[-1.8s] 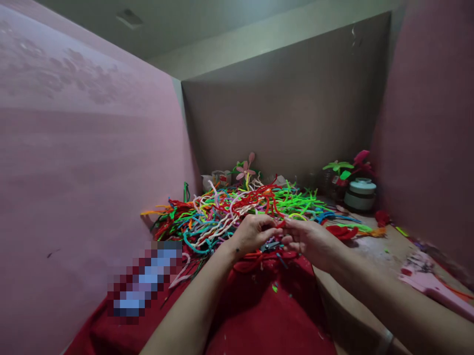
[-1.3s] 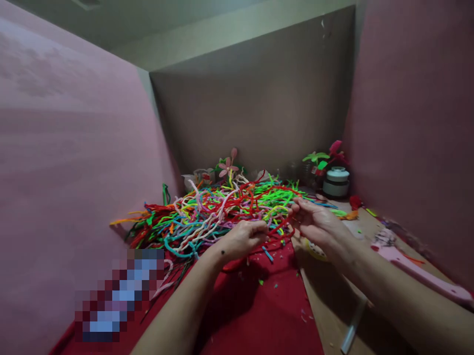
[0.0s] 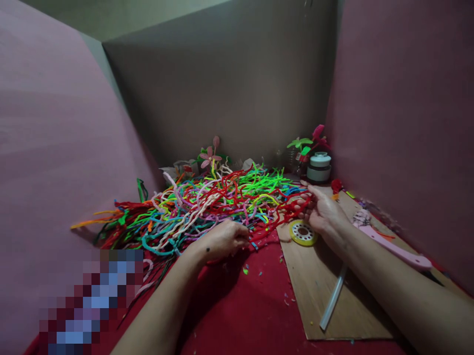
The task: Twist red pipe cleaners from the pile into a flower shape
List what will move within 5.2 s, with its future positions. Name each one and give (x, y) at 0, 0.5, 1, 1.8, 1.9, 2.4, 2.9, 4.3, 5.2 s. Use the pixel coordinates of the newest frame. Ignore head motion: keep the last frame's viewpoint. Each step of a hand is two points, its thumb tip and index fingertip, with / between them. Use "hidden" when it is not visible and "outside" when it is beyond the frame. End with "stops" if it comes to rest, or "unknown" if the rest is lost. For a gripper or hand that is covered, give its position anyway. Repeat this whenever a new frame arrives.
red pipe cleaner: (276, 224) (294, 168) (296, 190) (281, 198) (270, 202) (263, 204) (255, 211) (258, 212) (261, 225)
left hand: (247, 244)/(244, 250) (222, 213)/(217, 221) (205, 197)/(204, 191) (264, 219)/(265, 212) (263, 219)/(264, 207) (243, 204)/(251, 206) (217, 197)/(222, 191) (211, 193)/(219, 187) (198, 204)/(214, 200)
right hand: (308, 190)/(305, 195) (322, 181)/(316, 182) (312, 193)/(319, 192) (306, 195)/(306, 200) (296, 203)/(296, 209) (296, 200)/(302, 206) (294, 197)/(303, 207) (305, 186)/(296, 182) (300, 186)/(286, 188)

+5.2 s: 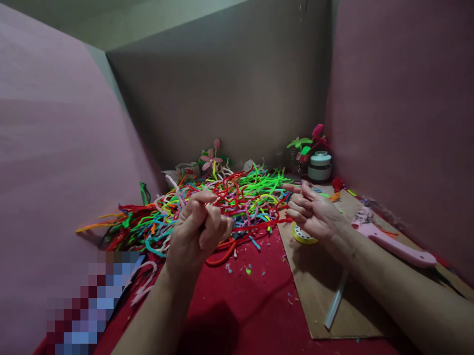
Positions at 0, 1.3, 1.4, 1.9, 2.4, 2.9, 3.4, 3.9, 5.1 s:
red pipe cleaner: (262, 224) (261, 267) (257, 278) (252, 257) (268, 228) (255, 232) (248, 226) (252, 225) (252, 223)
left hand: (200, 204)/(215, 200) (275, 230)/(290, 237) (280, 238)/(293, 244) (266, 226)/(271, 237) (277, 242)/(273, 252) (261, 220)/(260, 228) (222, 204)/(225, 202) (256, 216)/(259, 224) (257, 217)/(260, 221)
right hand: (301, 185)/(287, 187) (293, 190)/(285, 194) (292, 191)/(286, 196) (268, 217)/(261, 217) (267, 215)/(262, 222) (258, 231)/(270, 248) (259, 245)/(268, 259) (257, 240)/(263, 254) (264, 231)/(261, 237)

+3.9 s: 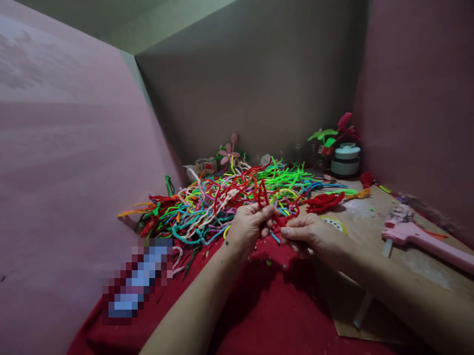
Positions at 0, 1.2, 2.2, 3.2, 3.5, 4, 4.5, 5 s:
red pipe cleaner: (273, 217) (274, 214) (275, 215) (274, 215) (278, 217) (279, 215) (281, 210) (283, 215)
left hand: (278, 208)/(281, 216) (279, 209)/(281, 213) (277, 207)/(279, 208) (276, 205)/(270, 213) (282, 212)/(275, 220) (285, 214)/(277, 223) (280, 215)/(287, 214) (284, 222)/(289, 224)
right hand: (279, 231)/(285, 245) (285, 223)/(283, 229) (281, 230)/(281, 229) (280, 227)/(283, 237) (282, 226)/(284, 236) (285, 226)/(288, 236) (290, 224)/(294, 232) (290, 227)/(298, 235)

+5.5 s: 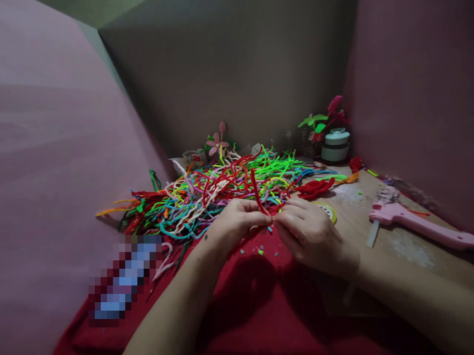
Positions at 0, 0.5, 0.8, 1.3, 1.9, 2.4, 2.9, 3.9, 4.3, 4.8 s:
red pipe cleaner: (267, 212) (269, 209) (270, 204) (267, 207) (269, 197) (270, 214) (270, 213) (272, 214) (275, 213) (272, 217)
left hand: (273, 222)/(270, 226) (275, 209)/(274, 207) (275, 210)/(278, 212) (270, 207)/(262, 217) (277, 214)/(273, 222) (271, 209)/(269, 217) (270, 206)/(266, 214) (272, 207)/(269, 212) (274, 207)/(274, 217) (275, 211)/(272, 214)
right hand: (279, 224)/(277, 234) (277, 208)/(281, 220) (277, 210)/(283, 223) (274, 213)/(273, 223) (278, 211)/(264, 207) (273, 220)/(276, 231) (272, 219)/(272, 226) (271, 221)/(281, 237) (271, 221)/(281, 237) (271, 228)/(275, 235)

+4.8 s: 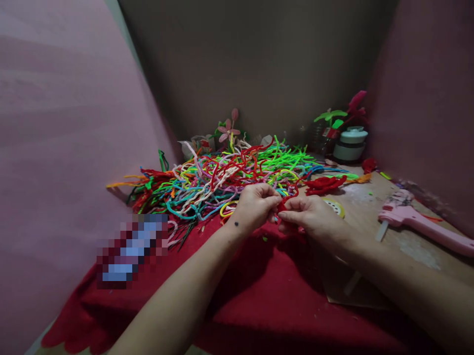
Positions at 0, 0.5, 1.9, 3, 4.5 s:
red pipe cleaner: (281, 205) (278, 209) (301, 196) (289, 196) (293, 198)
left hand: (285, 199)/(282, 202) (279, 201)/(280, 207) (296, 205)/(300, 208) (284, 211)/(285, 214) (297, 210)/(293, 200)
right hand: (279, 215)/(282, 223) (277, 217)/(281, 226) (294, 193)/(300, 193) (288, 203)/(297, 209) (291, 195)/(296, 198)

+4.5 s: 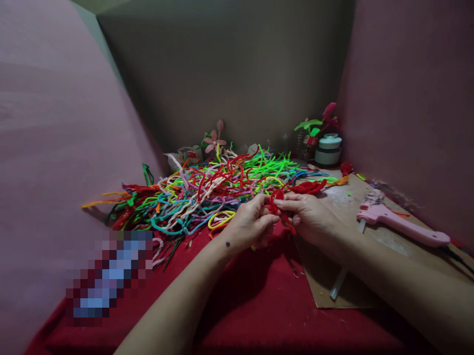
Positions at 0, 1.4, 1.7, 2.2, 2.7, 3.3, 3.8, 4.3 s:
red pipe cleaner: (277, 205) (270, 200) (266, 195) (266, 194) (267, 197) (271, 200) (272, 208) (276, 216)
left hand: (282, 217)/(278, 207) (271, 212)/(268, 215) (266, 206)/(264, 207) (269, 210)/(266, 212) (267, 212)/(265, 213) unknown
right hand: (275, 203)/(280, 205) (271, 204)/(274, 209) (268, 209)/(276, 214) (273, 199)/(278, 199) (269, 207)/(276, 210) (270, 209)/(276, 210) (270, 210)/(273, 204) unknown

